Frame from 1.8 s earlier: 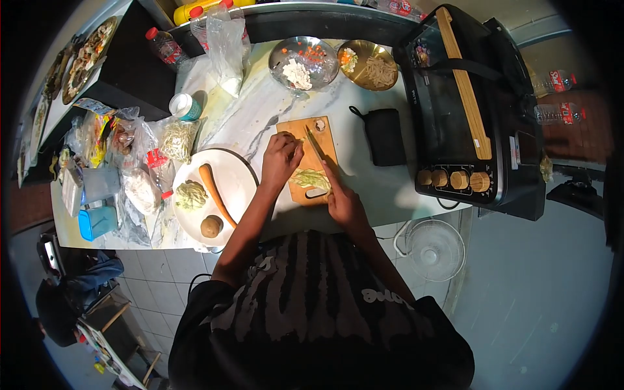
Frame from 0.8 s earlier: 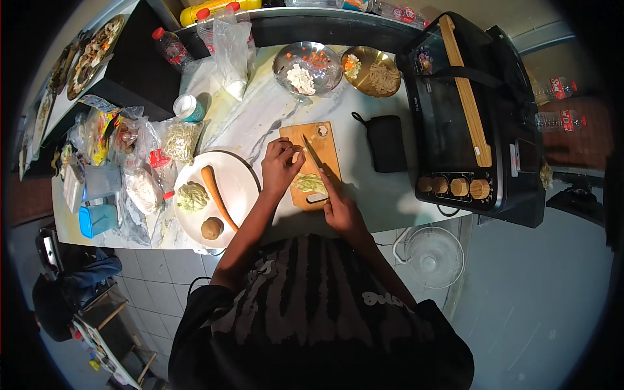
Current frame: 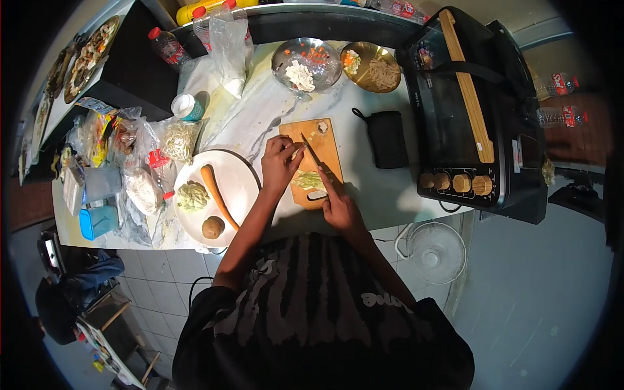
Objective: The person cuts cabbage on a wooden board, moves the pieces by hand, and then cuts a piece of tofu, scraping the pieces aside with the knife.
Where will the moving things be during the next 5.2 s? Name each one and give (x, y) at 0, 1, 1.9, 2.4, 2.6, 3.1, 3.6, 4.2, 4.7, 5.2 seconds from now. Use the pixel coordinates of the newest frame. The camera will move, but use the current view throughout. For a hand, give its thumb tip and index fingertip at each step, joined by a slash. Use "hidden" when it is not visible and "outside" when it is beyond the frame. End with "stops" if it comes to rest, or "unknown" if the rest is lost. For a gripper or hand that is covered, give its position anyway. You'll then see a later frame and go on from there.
right hand: (327, 201)/(323, 164) (334, 198)/(321, 165) (334, 190)/(324, 155) (335, 193)/(325, 159) (332, 193)/(322, 160) (330, 195)/(320, 161) (320, 191)/(319, 155) (329, 191)/(322, 157) (330, 199)/(321, 165) (329, 197)/(321, 163)

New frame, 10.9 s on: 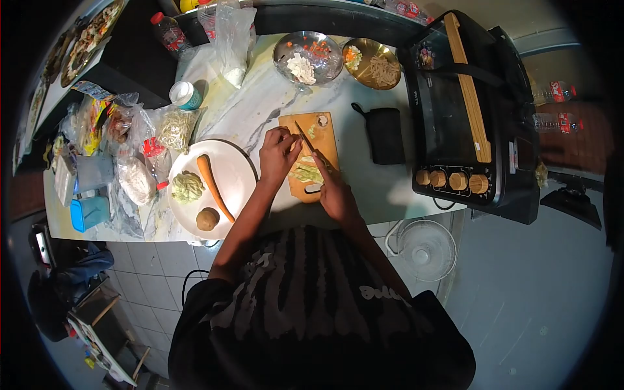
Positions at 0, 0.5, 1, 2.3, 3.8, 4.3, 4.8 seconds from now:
kitchen knife: (310, 145) (309, 147) (310, 141) (312, 140) (314, 140) (338, 143) (333, 152)
right hand: (324, 185)/(316, 152) (327, 183)/(316, 152) (327, 176)/(318, 144) (325, 178)/(319, 144) (329, 180)/(321, 148) (345, 172)/(346, 148) (346, 174)/(343, 151)

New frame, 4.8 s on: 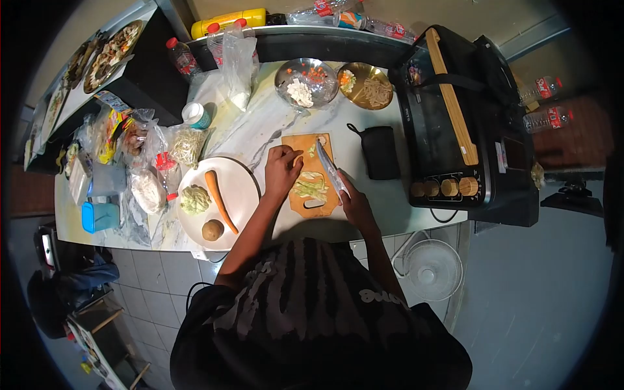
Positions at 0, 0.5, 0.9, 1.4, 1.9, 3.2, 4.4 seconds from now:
kitchen knife: (330, 169) (325, 172) (312, 171) (257, 194) (261, 194) (337, 158) (268, 197)
small chopped cabbage pieces: (312, 150) (309, 148) (292, 150) (231, 182) (233, 186) (230, 193) (230, 193)
left hand: (300, 157)/(300, 150) (306, 154)/(306, 148) (291, 157)/(288, 152) (234, 193)/(227, 185) (252, 200)/(231, 186) (309, 151)/(304, 146) (260, 203)/(239, 189)
right hand: (342, 188)/(339, 167) (336, 188)/(333, 166) (330, 186)/(322, 166) (278, 197)/(260, 185) (281, 196)/(265, 184) (352, 176)/(347, 158) (292, 200)/(275, 188)

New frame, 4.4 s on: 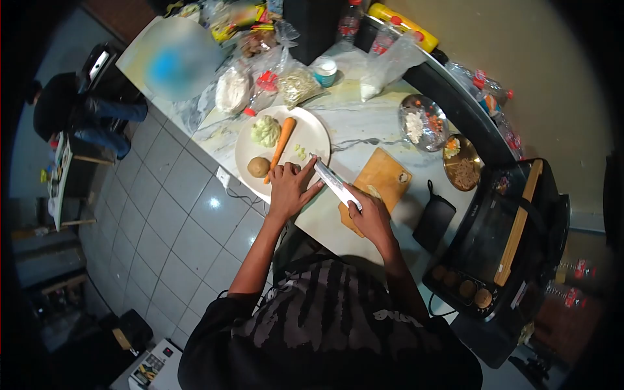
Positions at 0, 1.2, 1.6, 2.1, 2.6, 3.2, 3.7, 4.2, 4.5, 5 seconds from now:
kitchen knife: (333, 182) (398, 194) (396, 190) (405, 194) (401, 193) (409, 189) (409, 171) (412, 200) (401, 206) (395, 201)
pale cabbage strip: hidden (378, 196) (379, 193) (386, 189) (388, 182) (382, 183) (386, 178) (393, 182) (395, 182) (389, 183)
left hand: (323, 182)/(316, 156) (379, 192)/(386, 185) (378, 194)/(383, 189) (385, 181)/(386, 179) (391, 186)/(387, 190) (378, 170)/(380, 166) (382, 168)/(386, 164) (390, 186)/(397, 181) stops
right hand: (350, 201)/(345, 180) (380, 206)/(386, 212) (382, 202)/(389, 210) (385, 200)/(386, 201) (379, 198)/(380, 194) (392, 189)/(398, 190) (397, 184)/(403, 185) (397, 208)/(403, 216) (388, 227)/(406, 213) (376, 236)/(397, 211)

